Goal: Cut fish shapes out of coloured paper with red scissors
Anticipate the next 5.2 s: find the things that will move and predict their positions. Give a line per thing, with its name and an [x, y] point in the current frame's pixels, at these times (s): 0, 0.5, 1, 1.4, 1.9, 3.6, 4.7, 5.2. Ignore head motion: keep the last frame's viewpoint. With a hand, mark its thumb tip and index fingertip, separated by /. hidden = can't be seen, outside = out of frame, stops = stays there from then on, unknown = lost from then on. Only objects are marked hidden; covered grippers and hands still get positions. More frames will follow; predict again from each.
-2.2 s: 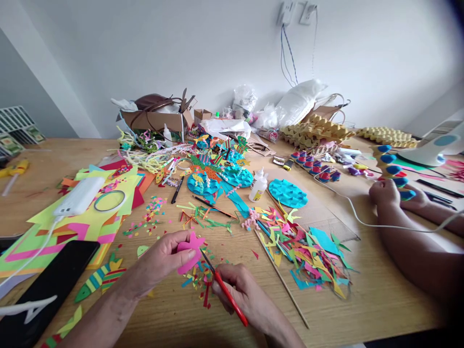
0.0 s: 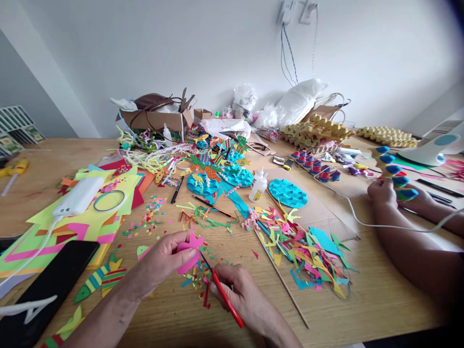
pink striped paper fish: [188, 253] [189, 253] [184, 254] [183, 257] [183, 251] [92, 221] hidden [104, 219]
red scissors: [218, 281] [218, 281] [226, 262] [209, 255] [208, 256] [229, 275] hidden hidden
left hand: [198, 250]/[196, 253] [197, 250]/[195, 252] [185, 247]/[195, 249] [180, 254]/[194, 258] [164, 244]/[173, 234] [88, 225]/[95, 213] unknown
right hand: [206, 283]/[221, 299] [206, 282]/[225, 296] [221, 265]/[217, 269] [189, 267]/[200, 257] [189, 262]/[199, 253] [222, 278]/[225, 284] unknown

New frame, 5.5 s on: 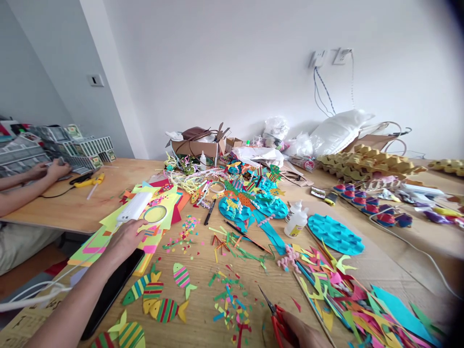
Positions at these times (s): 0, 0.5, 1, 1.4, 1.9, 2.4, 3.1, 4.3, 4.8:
red scissors: hidden [300, 333] [308, 346] outside [304, 339] outside [298, 340] [299, 339] [303, 340]
left hand: [145, 229]/[150, 226] [189, 266]/[188, 270] [215, 334]/[236, 339] [218, 347]/[245, 344] [196, 283]/[193, 286] [197, 311]/[214, 290] [173, 241]/[177, 244] [232, 232]/[232, 226] [220, 267]/[225, 272]

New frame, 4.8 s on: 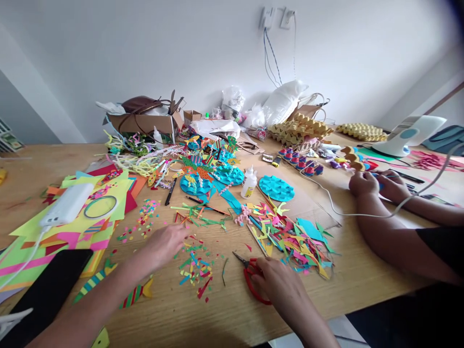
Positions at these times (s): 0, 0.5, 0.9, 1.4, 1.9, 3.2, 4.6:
red scissors: [251, 271] [256, 270] [260, 269] [268, 268] [268, 268] [268, 268] [255, 270]
left hand: [182, 240]/[189, 243] [196, 252]/[202, 257] [193, 257]/[197, 262] [208, 256]/[209, 266] [196, 210]/[196, 216] [193, 221]/[200, 219] [190, 213]/[197, 211]
right hand: [258, 272]/[257, 275] [241, 266]/[233, 266] [230, 261]/[227, 268] [215, 260]/[212, 264] [234, 267]/[229, 271] [239, 203]/[239, 201] [262, 272]/[258, 271]

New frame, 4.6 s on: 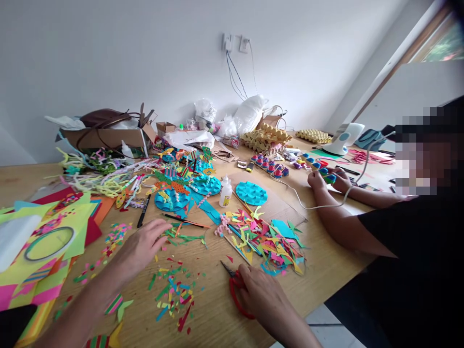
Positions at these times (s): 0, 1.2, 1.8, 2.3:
red scissors: [236, 282] [244, 279] [239, 281] [169, 296]
left hand: [165, 233]/[173, 229] [160, 320]/[186, 289] [169, 301]/[178, 297] [177, 288]/[188, 270]
right hand: [244, 282]/[241, 281] [214, 312]/[200, 298] [252, 288]/[244, 284] [184, 309]/[177, 313]

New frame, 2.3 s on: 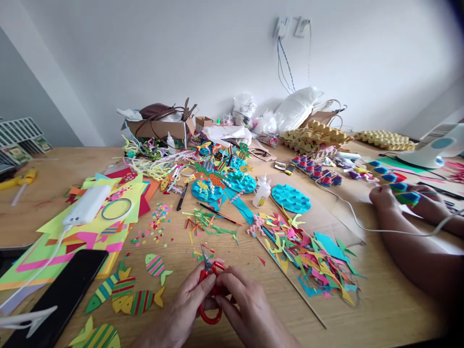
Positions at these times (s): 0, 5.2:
red scissors: [210, 279] [180, 263]
left hand: [216, 274]/[224, 261] [189, 269]/[186, 249]
right hand: [219, 295]/[213, 297] [311, 258]/[308, 270]

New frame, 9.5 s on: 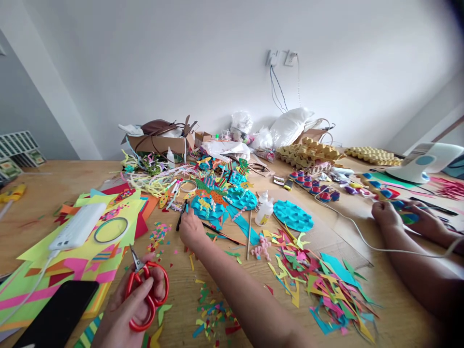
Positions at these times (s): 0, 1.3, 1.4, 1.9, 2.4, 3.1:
red scissors: [144, 280] [125, 285] [127, 286] [133, 288] [134, 285] [136, 285]
left hand: [160, 276]/[156, 266] [141, 282]/[137, 262] [143, 282]/[139, 262] [150, 284]/[145, 265] [152, 284]/[149, 267] [153, 286]/[149, 266]
right hand: [177, 226]/[179, 219] [202, 321]/[201, 304] [197, 318]/[196, 295] [190, 327]/[195, 299] [190, 344]/[190, 303] outside/[192, 315]

